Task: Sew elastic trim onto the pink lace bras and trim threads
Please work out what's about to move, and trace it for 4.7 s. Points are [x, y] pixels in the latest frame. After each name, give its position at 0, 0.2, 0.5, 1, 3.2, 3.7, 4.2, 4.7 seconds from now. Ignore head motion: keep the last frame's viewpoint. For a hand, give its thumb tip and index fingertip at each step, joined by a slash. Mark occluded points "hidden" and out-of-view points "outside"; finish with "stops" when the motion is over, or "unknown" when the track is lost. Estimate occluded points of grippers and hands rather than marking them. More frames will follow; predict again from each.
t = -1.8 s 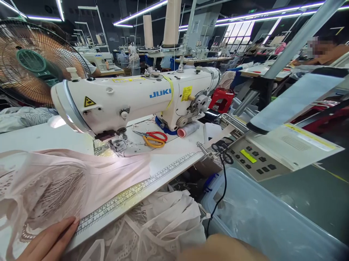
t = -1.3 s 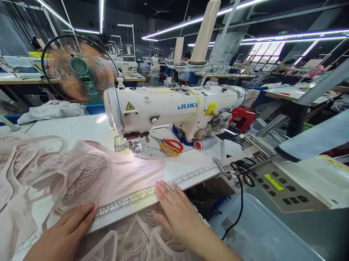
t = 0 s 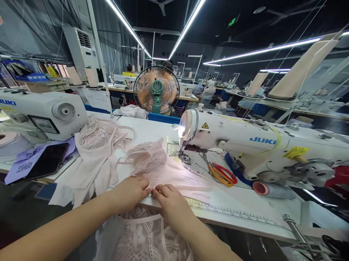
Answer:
pale pink lace bra: [155, 168] [156, 166] [153, 168] [153, 166] hidden hidden [158, 198] [158, 207]
left hand: [144, 196]/[151, 193] [135, 195]/[144, 192] [123, 185]/[125, 187] [123, 183]/[125, 184] unknown

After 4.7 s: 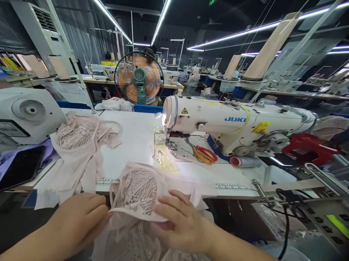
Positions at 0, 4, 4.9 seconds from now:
pale pink lace bra: [145, 194] [132, 190] [121, 185]
left hand: [107, 211]/[98, 227] [99, 192]/[108, 183] [102, 155]/[100, 156]
right hand: [158, 218]/[152, 220] [163, 180]/[154, 178] [164, 180]/[161, 180]

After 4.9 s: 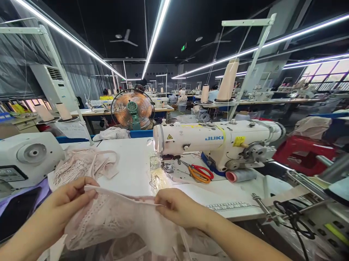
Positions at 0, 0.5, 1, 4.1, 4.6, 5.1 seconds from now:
pale pink lace bra: [117, 221] [109, 210] [121, 198] [140, 192] [133, 188] [126, 183]
red and orange handled scissors: [198, 172] [198, 172] [198, 172] [198, 172] [194, 164] [194, 166]
left hand: [99, 191]/[97, 192] [91, 179]/[88, 178] [119, 165]/[114, 166] [138, 200]/[146, 188] unknown
right hand: [160, 210]/[157, 210] [173, 198]/[169, 198] [172, 188]/[174, 192] [189, 183]/[189, 186] [192, 161]/[194, 159] [208, 178]/[207, 177]

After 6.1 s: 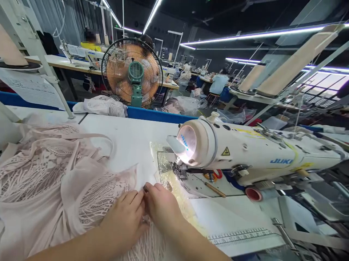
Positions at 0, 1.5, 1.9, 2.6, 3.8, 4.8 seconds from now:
small flat metal blade: [145, 188] hidden [151, 198] [154, 201] hidden [155, 211]
left hand: [145, 224]/[146, 202] [147, 222]/[148, 201] [148, 226]/[153, 206] [149, 228]/[154, 208] [143, 225]/[154, 208] outside/[157, 230]
right hand: [150, 195]/[146, 192] [164, 210]/[160, 214] [156, 203]/[153, 202] [163, 208]/[157, 207] [179, 223]/[173, 229] [163, 217]/[161, 223]

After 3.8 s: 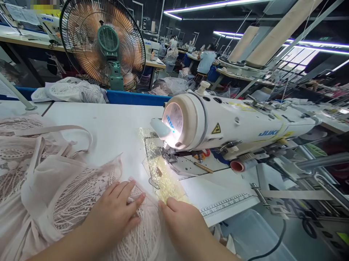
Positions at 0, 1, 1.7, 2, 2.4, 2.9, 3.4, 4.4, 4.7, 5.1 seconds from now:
pale pink lace bra: [98, 203] [88, 212] [87, 211] [89, 211] [89, 212] [87, 209] [86, 210] [88, 215] [95, 213] [88, 214]
small flat metal blade: hidden [144, 200] [143, 197] [147, 200] [152, 204] [158, 207] [163, 211] [175, 220] [167, 205] [139, 192]
left hand: [134, 214]/[144, 197] outside/[148, 217] outside/[151, 211] outside/[154, 213] unknown
right hand: [168, 208]/[164, 214] [153, 205]/[151, 211] [155, 207]/[151, 212] [172, 219]/[166, 226] [160, 209]/[156, 215] [165, 211]/[165, 220] [172, 214]/[169, 220] [184, 226]/[176, 230] [173, 209]/[167, 211] [148, 197]/[145, 200]

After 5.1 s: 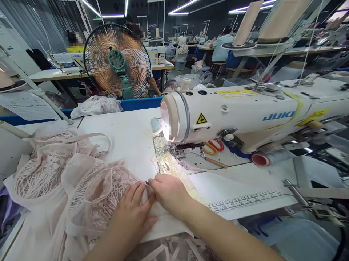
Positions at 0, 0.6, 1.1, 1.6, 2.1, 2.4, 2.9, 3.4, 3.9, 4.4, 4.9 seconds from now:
small flat metal blade: [148, 183] [164, 186] [157, 189] [167, 193] [174, 193] [165, 191] hidden hidden hidden [185, 214] [179, 197]
left hand: [150, 214]/[155, 192] [151, 214]/[158, 192] [159, 218]/[161, 195] [159, 219]/[165, 197] [172, 223]/[173, 200] [176, 237]/[173, 208] [169, 235]/[177, 203] [170, 234]/[175, 204] [167, 235]/[177, 203] [159, 239]/[167, 204] [174, 232]/[178, 202]
right hand: [156, 188]/[153, 190] [174, 196]/[171, 202] [163, 193]/[163, 197] [174, 197]/[174, 204] [181, 198]/[179, 203] [172, 201]/[170, 199] [186, 205]/[183, 206] [177, 200]/[175, 202] [185, 206]/[181, 208] [194, 216]/[184, 218] [186, 200]/[186, 208]

